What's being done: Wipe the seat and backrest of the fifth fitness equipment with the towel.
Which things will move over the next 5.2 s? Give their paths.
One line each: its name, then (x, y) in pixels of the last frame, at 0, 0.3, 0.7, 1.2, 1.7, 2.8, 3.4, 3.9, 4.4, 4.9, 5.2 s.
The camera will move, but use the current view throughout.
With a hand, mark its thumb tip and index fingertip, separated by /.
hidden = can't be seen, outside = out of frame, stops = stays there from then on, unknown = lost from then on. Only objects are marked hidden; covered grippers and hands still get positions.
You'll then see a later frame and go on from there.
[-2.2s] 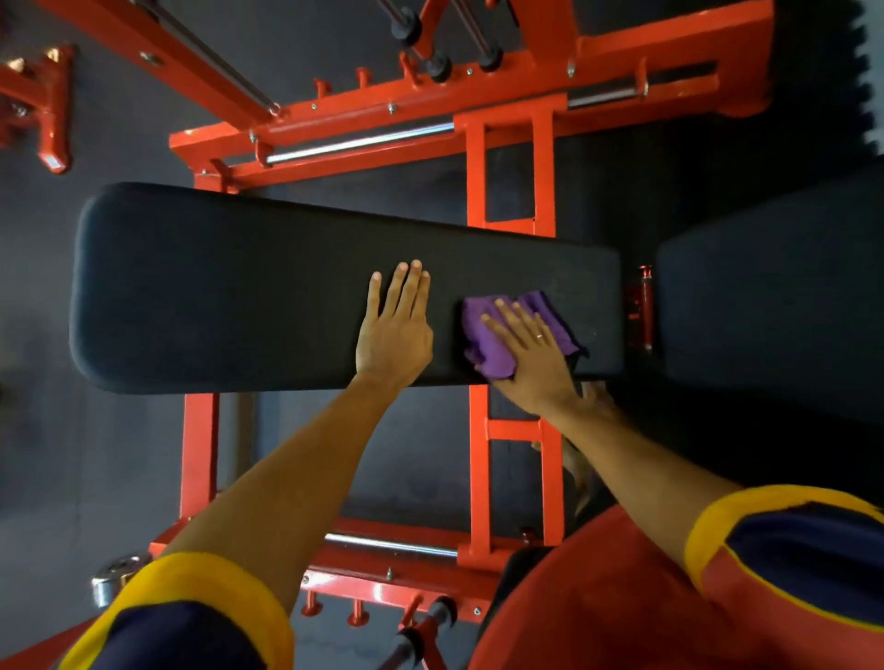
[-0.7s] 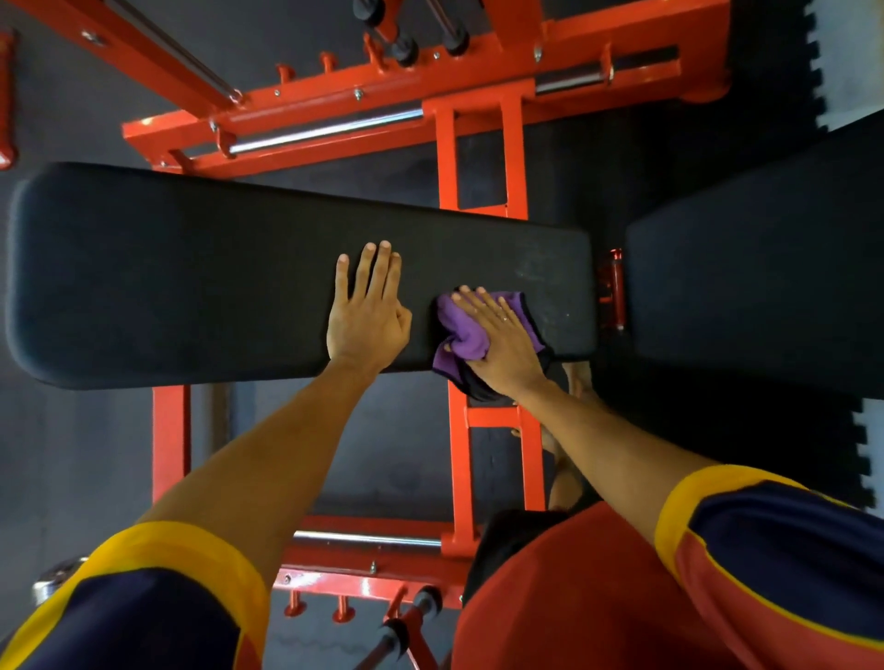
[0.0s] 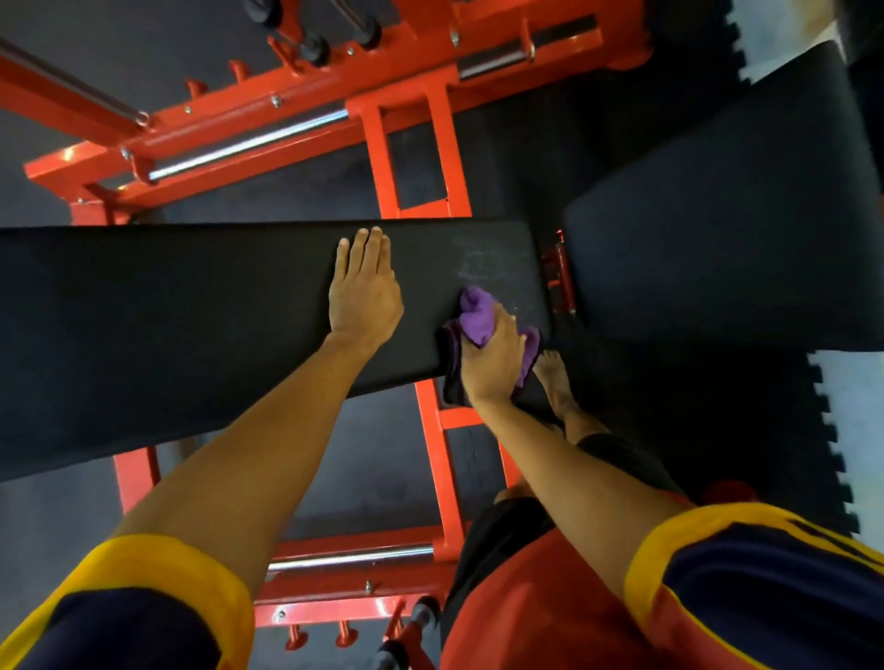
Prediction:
purple towel with black trim: (483, 336) (470, 290) (480, 291) (460, 232) (475, 232) (528, 257) (505, 224) (517, 213) (530, 226) (526, 268) (525, 292)
left hand: (384, 276)/(376, 238) (406, 256)/(396, 220) (414, 252)/(400, 215) (415, 252)/(400, 217) (417, 252)/(403, 215) (470, 252)/(450, 217) stops
right hand: (464, 326)/(481, 300) (443, 279)/(456, 241) (460, 311)/(476, 272) (445, 213)/(454, 209) (461, 217)/(480, 214) (516, 260)/(531, 239) (487, 205)/(506, 219) (509, 187)/(526, 218) (519, 212)/(532, 233) (504, 277)/(539, 277) (516, 289)/(551, 284)

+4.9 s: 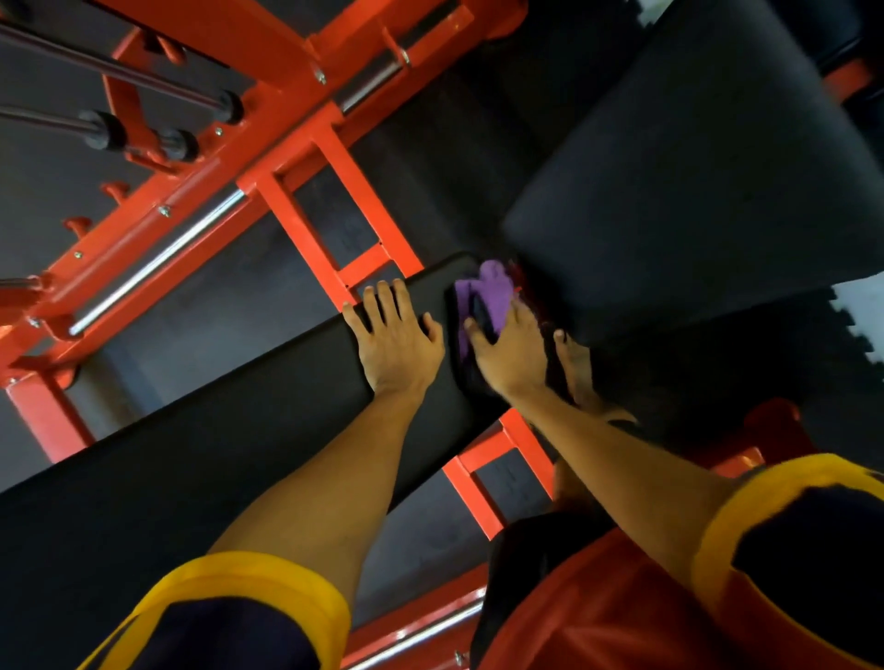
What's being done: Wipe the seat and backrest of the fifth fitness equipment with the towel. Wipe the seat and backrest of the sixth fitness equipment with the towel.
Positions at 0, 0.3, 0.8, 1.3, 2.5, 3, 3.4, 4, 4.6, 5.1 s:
purple towel with black trim: (488, 307) (497, 331) (516, 361) (506, 383) (527, 365) (569, 386) (655, 373) (878, 337) outside outside
left hand: (421, 321)/(390, 289) (420, 319)/(388, 289) (426, 326)/(397, 286) (453, 362)/(436, 320) (453, 365)/(437, 322) (485, 376)/(465, 352) (643, 333)/(640, 347) (832, 297)/(805, 264) outside outside
right hand: (468, 327)/(505, 308) (486, 334)/(520, 310) (511, 362)/(547, 339) (488, 382)/(542, 369) (546, 344)/(570, 361) (571, 362)/(591, 364) (646, 332)/(649, 333) outside outside outside

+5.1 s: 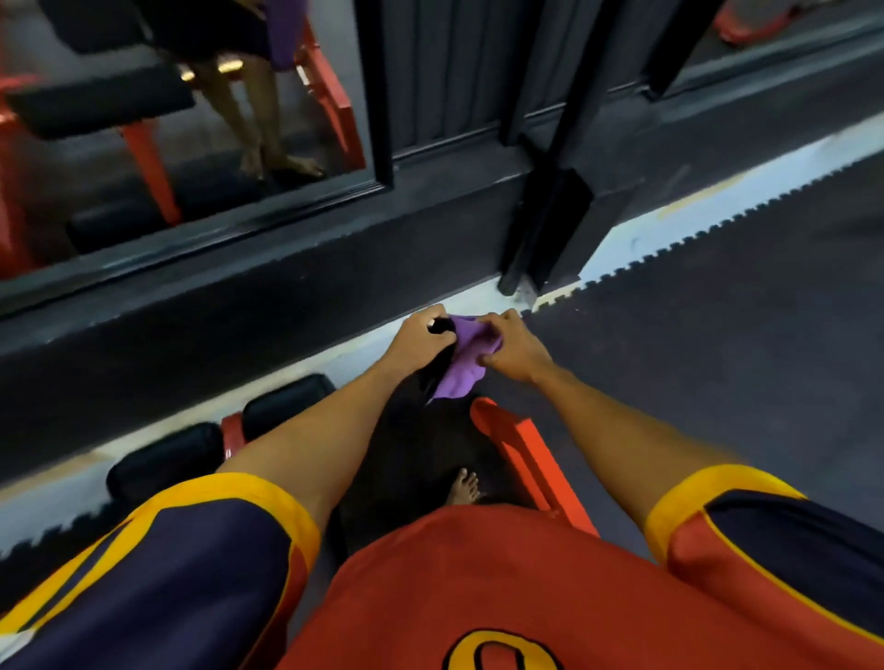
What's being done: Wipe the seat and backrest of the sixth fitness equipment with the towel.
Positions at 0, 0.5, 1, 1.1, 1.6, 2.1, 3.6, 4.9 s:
purple towel with black trim: (463, 355) (582, 284) (697, 186) (736, 172) outside outside hidden hidden
left hand: (443, 338)/(444, 335) (565, 275)/(558, 263) (691, 146)/(700, 141) (734, 128)/(744, 121) outside outside unknown
right hand: (481, 362)/(476, 330) (599, 277)/(601, 271) (739, 206)/(759, 202) (783, 185)/(809, 185) outside outside unknown

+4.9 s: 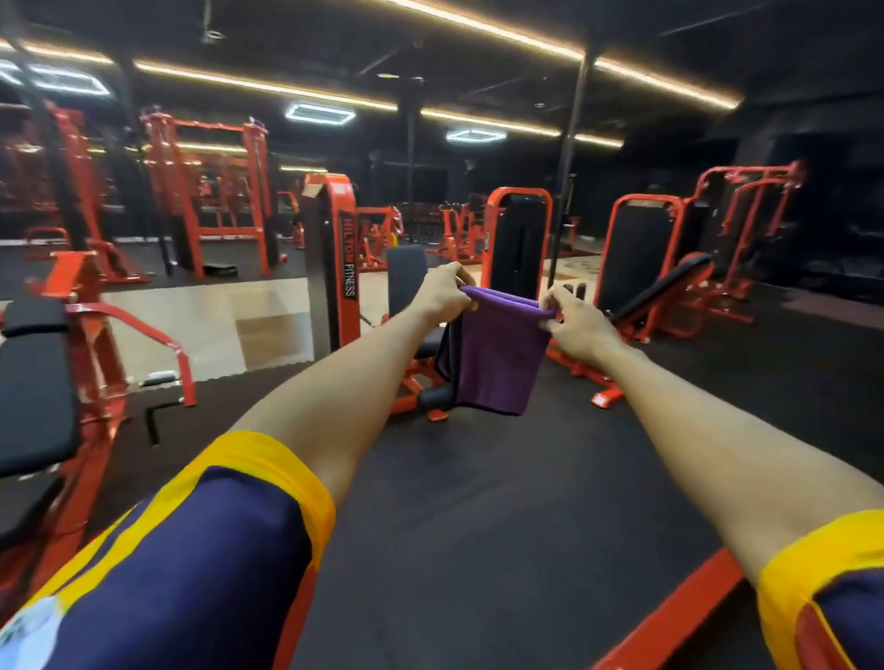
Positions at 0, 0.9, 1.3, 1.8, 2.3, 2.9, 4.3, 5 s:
purple towel with black trim: (497, 349) (534, 279) (564, 277) (624, 268) (688, 271) (768, 279) outside outside
left hand: (472, 309)/(469, 290) (522, 256)/(520, 249) (553, 254)/(555, 251) (616, 249)/(617, 245) (682, 253)/(687, 252) (769, 263)/(769, 261) outside outside
right hand: (544, 325)/(543, 316) (559, 267)/(557, 260) (584, 266)/(581, 260) (646, 261)/(644, 255) (710, 264)/(709, 259) (794, 274)/(792, 268) outside outside

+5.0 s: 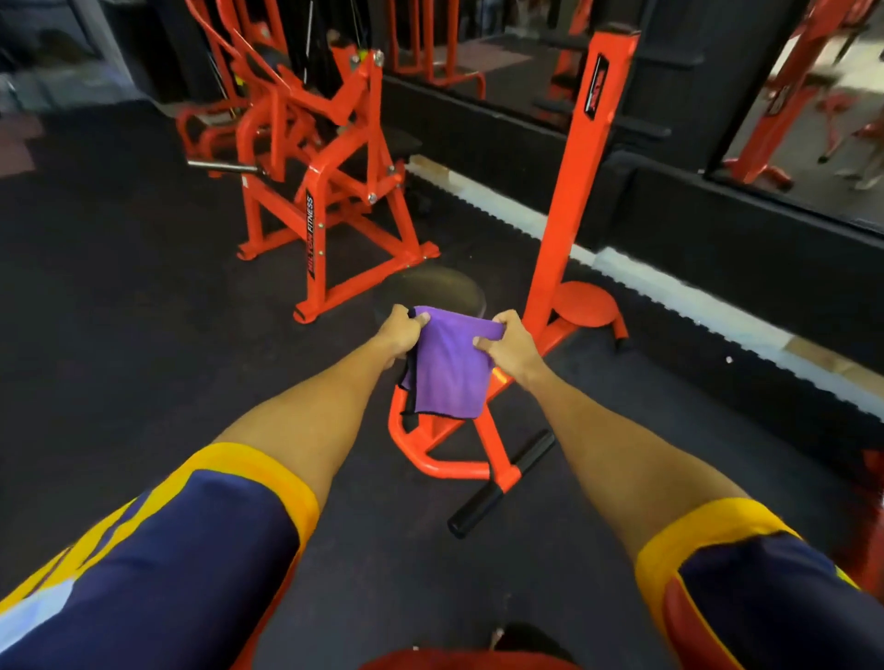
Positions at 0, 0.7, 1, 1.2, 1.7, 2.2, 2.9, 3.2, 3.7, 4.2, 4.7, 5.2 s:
purple towel with black trim: (452, 362) (452, 296) (446, 287) (442, 289) (460, 292) (453, 292) (460, 283) (444, 277) (470, 295) (427, 271) (424, 272) (432, 272)
left hand: (424, 315)/(411, 319) (426, 269)/(419, 272) (418, 254)/(418, 260) (418, 256)/(418, 257) (420, 271)/(422, 264) (418, 274)/(420, 262) (411, 278)/(408, 266) (407, 281)/(398, 270) (406, 282)/(397, 270) (404, 282)/(391, 275) (401, 283)/(388, 277) (397, 287)/(386, 278)
right hand: (478, 342)/(493, 328) (474, 273)/(485, 257) (460, 265)/(470, 247) (429, 279)/(444, 262) (436, 285)/(451, 273) (428, 290)/(443, 277) (440, 266)/(455, 262) (423, 273)/(432, 263) (448, 293)/(460, 280) (395, 268)/(397, 265) (389, 268)/(397, 271) (403, 277)/(409, 265)

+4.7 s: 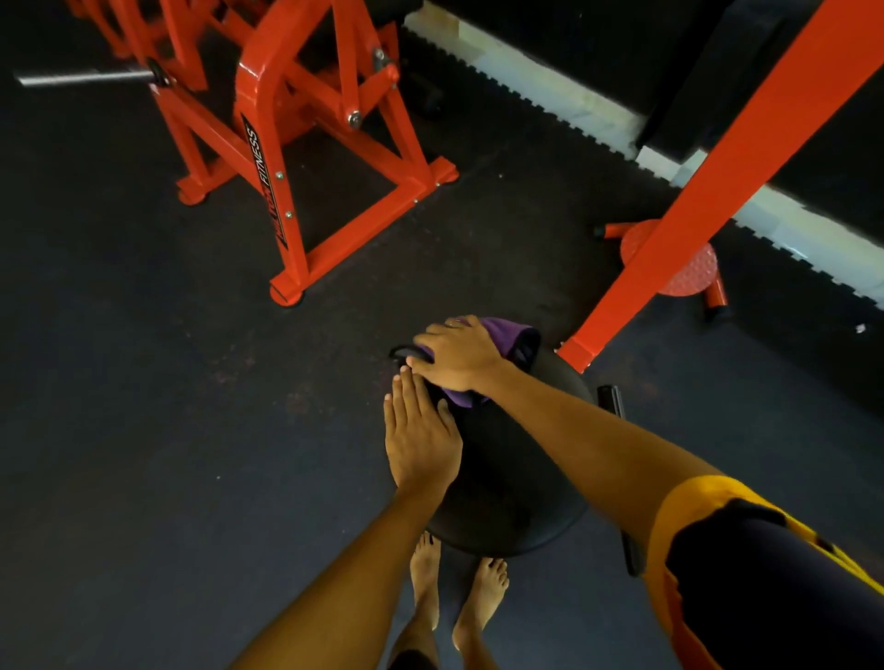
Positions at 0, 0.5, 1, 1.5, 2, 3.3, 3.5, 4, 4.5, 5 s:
purple towel with black trim: (477, 354) (497, 373) (529, 381) (520, 374) (503, 357) (550, 375) (516, 369) (531, 368) (538, 378) (527, 369)
left hand: (439, 402)/(410, 373) (430, 403)/(407, 377) (443, 381)/(427, 349) (429, 373)/(422, 352) (438, 371)/(425, 352) (434, 388)/(410, 364) (426, 397)/(405, 388) (450, 358)/(446, 336) (445, 365)/(428, 341) (448, 359)/(439, 344)
right hand: (409, 359)/(422, 346) (442, 392)/(449, 351) (475, 397)/(481, 356) (466, 392)/(476, 351) (440, 334)/(455, 325) (502, 341)/(520, 323) (459, 386)/(465, 347) (475, 377)/(487, 342) (479, 382)/(492, 347) (470, 367)/(484, 329)

